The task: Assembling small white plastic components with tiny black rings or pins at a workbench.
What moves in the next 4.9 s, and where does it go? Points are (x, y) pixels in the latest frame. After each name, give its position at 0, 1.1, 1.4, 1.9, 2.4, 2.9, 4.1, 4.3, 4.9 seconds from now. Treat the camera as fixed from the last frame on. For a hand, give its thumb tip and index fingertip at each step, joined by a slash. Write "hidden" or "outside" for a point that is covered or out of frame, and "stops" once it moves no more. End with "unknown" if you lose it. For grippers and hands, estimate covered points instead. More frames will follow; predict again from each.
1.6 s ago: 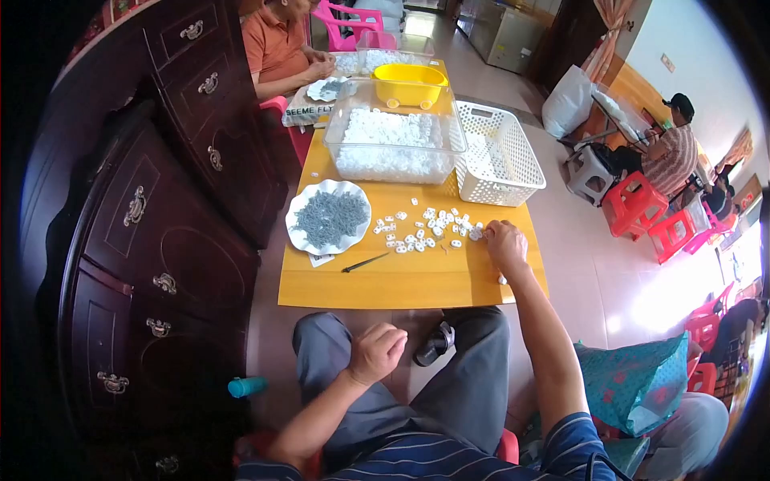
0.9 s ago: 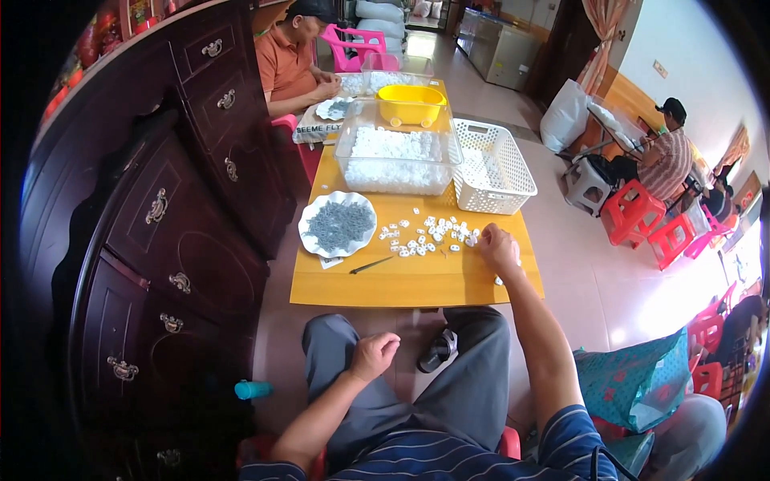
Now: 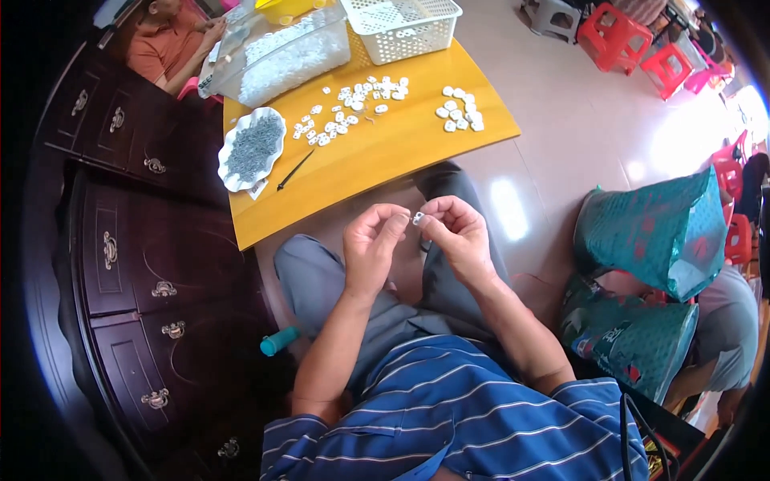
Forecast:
small white plastic piece with pin: (417, 219) (418, 217) (420, 219) (429, 208) (428, 207) (426, 209) (424, 211) (425, 210) (420, 215)
white oval plastic shell: hidden hidden hidden (339, 137) (357, 155) (351, 159) (392, 215) (382, 214) (376, 210)
left hand: (402, 217)/(406, 214) (408, 213)/(411, 216) (411, 215)/(412, 216) (347, 155)/(343, 142) (357, 171)/(357, 153) (357, 163)/(352, 155) (394, 221)/(394, 205) (384, 217)/(385, 204) (380, 211)/(382, 202)

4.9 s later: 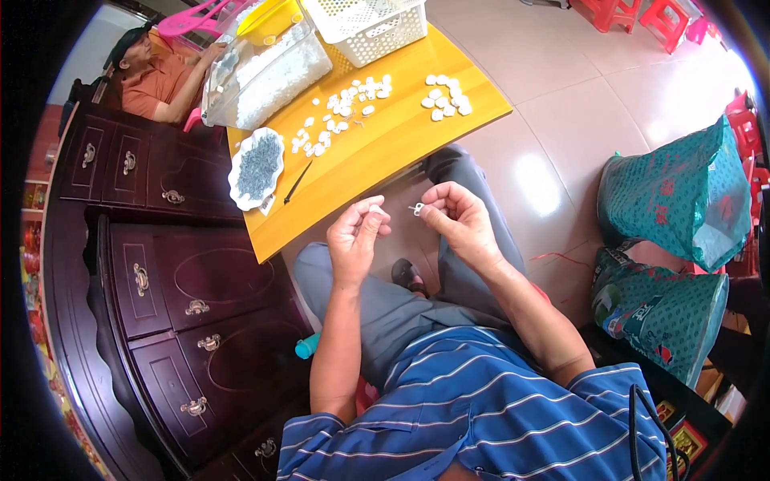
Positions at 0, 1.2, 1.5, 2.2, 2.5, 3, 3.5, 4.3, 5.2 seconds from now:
small white plastic piece with pin: (419, 209) (411, 221) (411, 222) (409, 224) (409, 226) (414, 218) (416, 218) (414, 217) (417, 187)
white oval plastic shell: (375, 210) (398, 220) (400, 221) (405, 223) (407, 226) (412, 218) (415, 218) (413, 217) (416, 187)
left hand: (379, 212)/(380, 202) (400, 230)/(400, 207) (402, 230)/(403, 208) (408, 232)/(411, 212) (413, 235)/(417, 214) (417, 225)/(415, 200) (417, 225)/(415, 203) (414, 221)/(415, 204) (411, 193)/(410, 182)
right hand: (423, 209)/(425, 202) (418, 221)/(417, 212) (417, 221)/(417, 213) (417, 222)/(412, 215) (416, 223)/(411, 222) (420, 211)/(414, 217) (423, 208)/(415, 215) (419, 209)/(413, 218) (431, 197)/(422, 200)

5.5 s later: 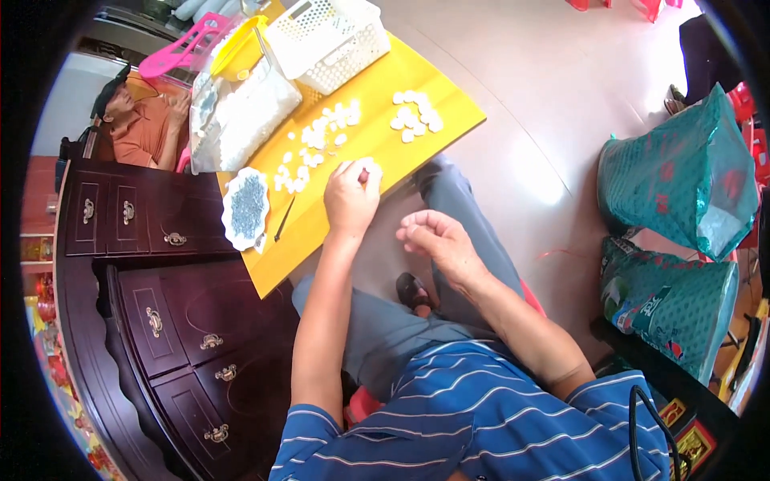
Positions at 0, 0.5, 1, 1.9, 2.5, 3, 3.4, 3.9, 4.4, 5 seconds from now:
small white plastic piece with pin: (371, 166) (392, 137) stops
white oval plastic shell: (371, 166) (392, 137) stops
left hand: (375, 169)/(371, 163) (340, 172)/(333, 155) (342, 171)/(341, 153) (362, 217)/(351, 205) (394, 261)/(392, 262) (418, 267)/(420, 265) (438, 291)/(440, 287) (460, 299)/(465, 301) (444, 283)/(442, 281) (445, 282)/(443, 281)
right hand: (409, 227)/(403, 224) (408, 227)/(401, 226) (408, 235)/(402, 232) (405, 244)/(400, 242) (356, 212)/(357, 203) (347, 203)/(348, 197) (376, 331)/(376, 327) (415, 313)/(417, 312) (344, 187)/(339, 180) (333, 179)/(324, 175)

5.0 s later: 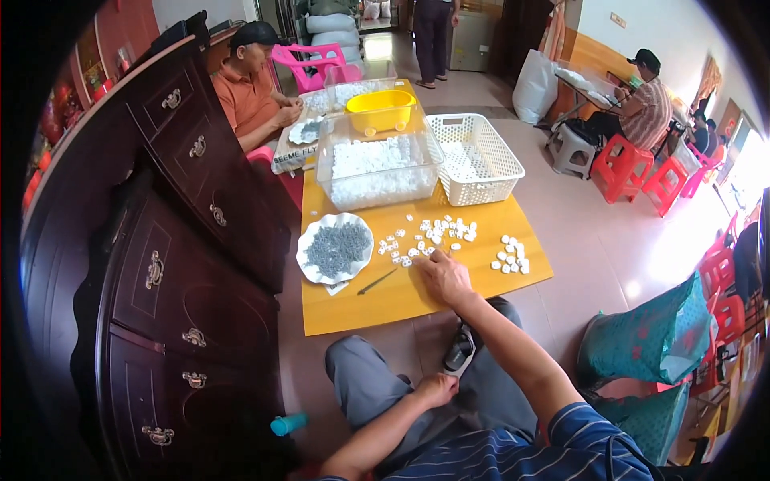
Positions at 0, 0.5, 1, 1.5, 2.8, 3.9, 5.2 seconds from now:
left hand: (456, 389)/(453, 389) (452, 389)/(449, 389) (448, 389)/(445, 389) (450, 388)/(447, 388) (466, 341)/(465, 342) (458, 339)/(458, 340) (457, 341)/(457, 342)
right hand: (425, 271)/(419, 265) (431, 280)/(434, 279) (427, 277)/(429, 276) (426, 278)/(433, 275) (471, 340)/(467, 341) (467, 344)/(467, 337) (463, 346)/(469, 339)

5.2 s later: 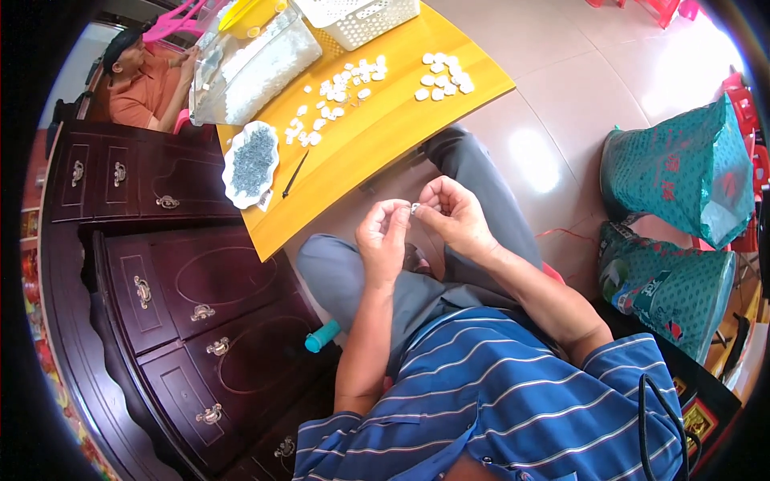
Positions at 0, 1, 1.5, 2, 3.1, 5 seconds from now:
white oval plastic shell: hidden hidden hidden hidden (318, 143) (367, 200)
left hand: (405, 208)/(407, 209) (399, 214)/(392, 201) (401, 216)/(395, 199) (402, 217)/(400, 195) (324, 159)/(317, 143) (373, 206)/(365, 190)

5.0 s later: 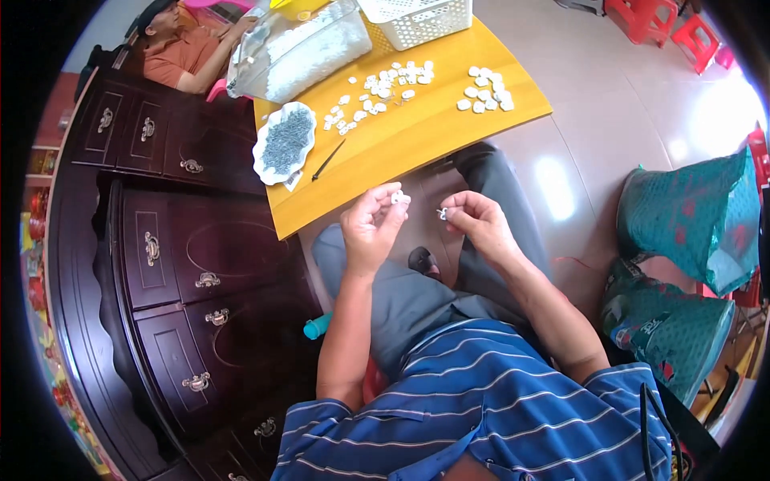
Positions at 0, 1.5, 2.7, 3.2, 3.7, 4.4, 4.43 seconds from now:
white oval plastic shell: (397, 197) (396, 198) (428, 210) (431, 211) (436, 213) stops
left hand: (402, 203)/(397, 187) (405, 201)/(415, 199) (424, 211)/(427, 198) (428, 212)/(432, 199) (433, 214)/(437, 200) (437, 215)/(443, 204) (436, 214)/(443, 203)

